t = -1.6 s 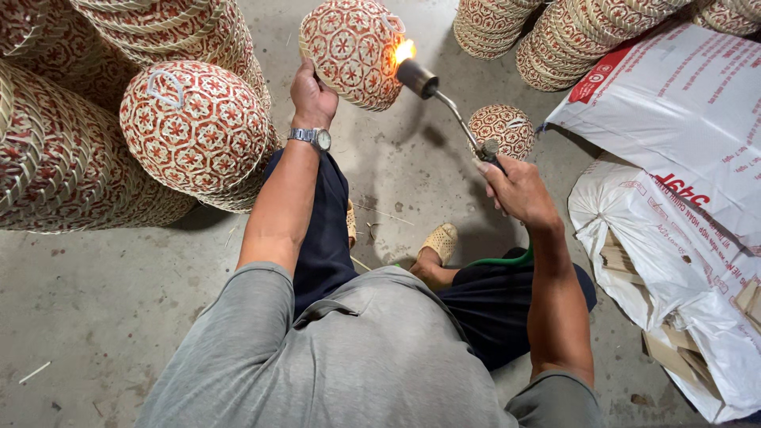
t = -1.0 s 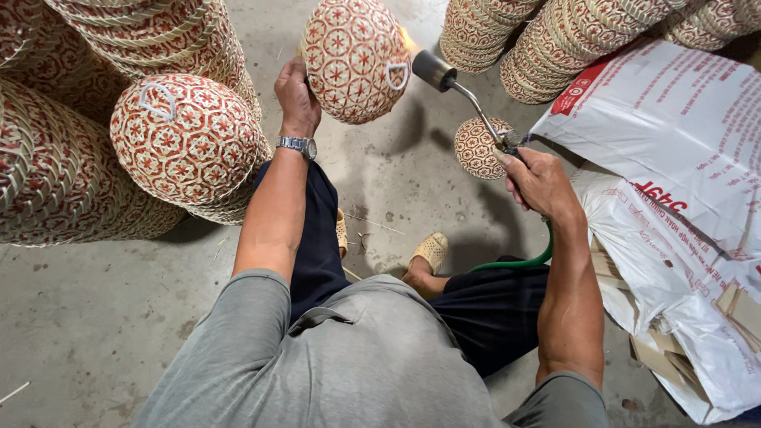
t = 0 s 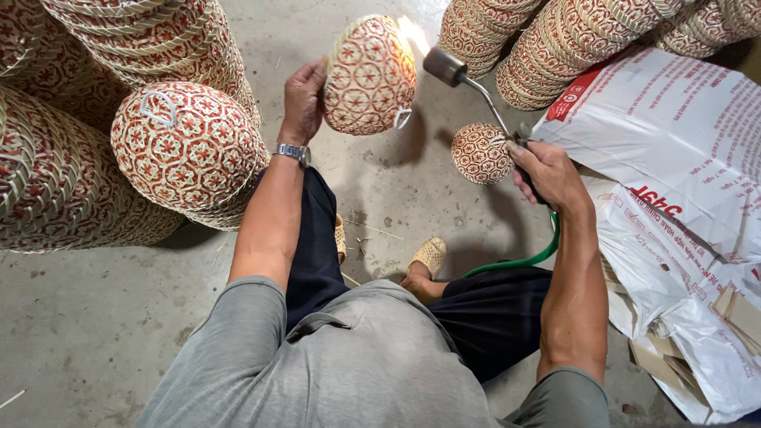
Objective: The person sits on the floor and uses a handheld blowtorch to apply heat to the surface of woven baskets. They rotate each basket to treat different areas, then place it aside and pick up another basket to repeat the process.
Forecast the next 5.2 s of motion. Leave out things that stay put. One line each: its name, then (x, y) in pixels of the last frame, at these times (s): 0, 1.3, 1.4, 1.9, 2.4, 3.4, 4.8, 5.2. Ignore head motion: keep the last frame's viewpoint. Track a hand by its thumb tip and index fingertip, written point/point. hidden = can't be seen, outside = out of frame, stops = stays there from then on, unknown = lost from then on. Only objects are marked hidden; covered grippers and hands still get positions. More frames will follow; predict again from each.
red and cream woven basket: (369, 75) (385, 62) (388, 65) (400, 79) (396, 79) (438, 157) (389, 88) (377, 78)
blowtorch with green hose: (487, 100) (493, 93) (492, 87) (464, 76) (463, 82) (516, 96) (461, 108) (467, 109)
left hand: (320, 65)/(331, 63) (383, 137)/(391, 123) (387, 140)/(393, 128) (395, 156)/(401, 143) (394, 157)/(404, 141) (389, 148)/(369, 127) (355, 125)/(348, 106) (349, 122)/(339, 98)
right hand: (513, 146)/(516, 173) (508, 140)/(517, 171) (506, 133)/(514, 164) (473, 121)/(486, 138) (473, 135)/(480, 141) (490, 157)/(496, 167) (466, 167)/(475, 172) (471, 166)/(481, 182)

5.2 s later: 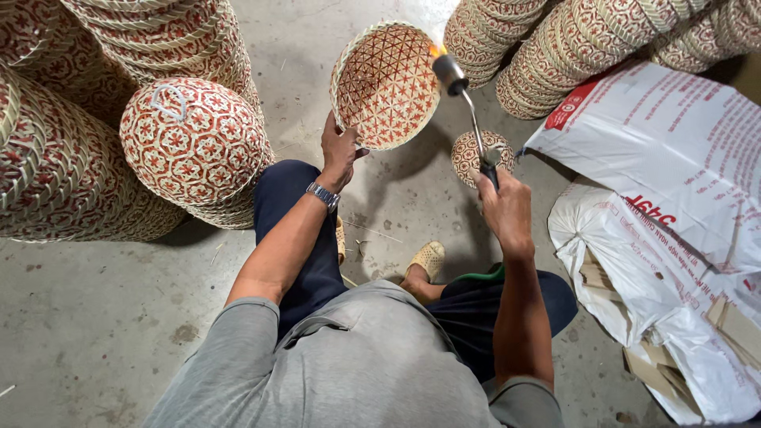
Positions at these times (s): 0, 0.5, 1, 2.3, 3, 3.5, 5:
red and cream woven basket: (385, 86) (405, 88) (398, 79) (419, 110) (444, 172) (416, 126) (362, 70)
blowtorch with green hose: (473, 117) (423, 120) (422, 128) (504, 99) (516, 103) (445, 144) (444, 144)
left hand: (356, 127)/(348, 103) (366, 133)/(364, 114) (363, 126)/(354, 105) (392, 165)/(393, 148) (394, 168)/(400, 150) (370, 152)/(373, 141) (343, 115)/(317, 93)
right hand: (475, 172)/(485, 189) (432, 167)/(449, 175) (436, 175)/(448, 178) (466, 158)/(475, 176) (498, 162)/(514, 169) (458, 187)/(466, 193) (465, 196)/(467, 209)

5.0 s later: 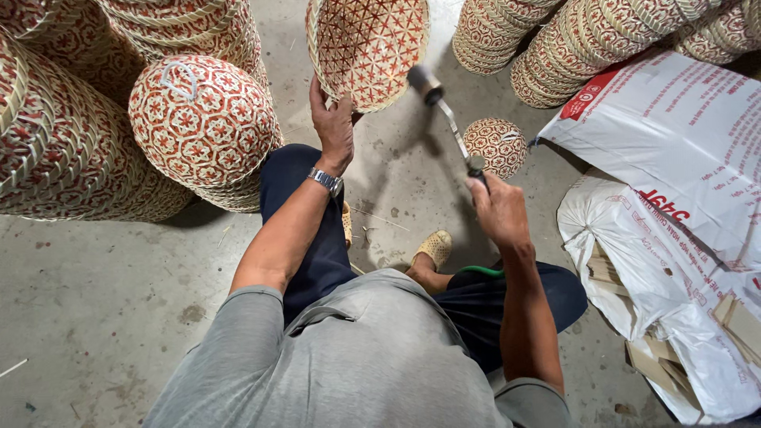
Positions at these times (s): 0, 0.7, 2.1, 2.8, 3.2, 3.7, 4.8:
red and cream woven basket: (369, 45) (368, 45) (403, 89) (409, 109) (377, 91) (418, 97) (367, 78)
blowtorch with green hose: (453, 125) (452, 118) (436, 132) (530, 114) (461, 138) (431, 125) (502, 119)
left hand: (348, 93)/(321, 70) (351, 105)/(318, 78) (357, 85)/(348, 77) (379, 154)/(384, 116) (379, 129)/(379, 122) (382, 152)/(392, 145) (303, 44)/(321, 54)
right hand: (473, 179)/(475, 192) (465, 174)/(470, 178) (452, 173)/(461, 175) (524, 170)/(517, 189) (484, 189)/(484, 204) (455, 171)/(469, 177) (533, 176)/(529, 201)

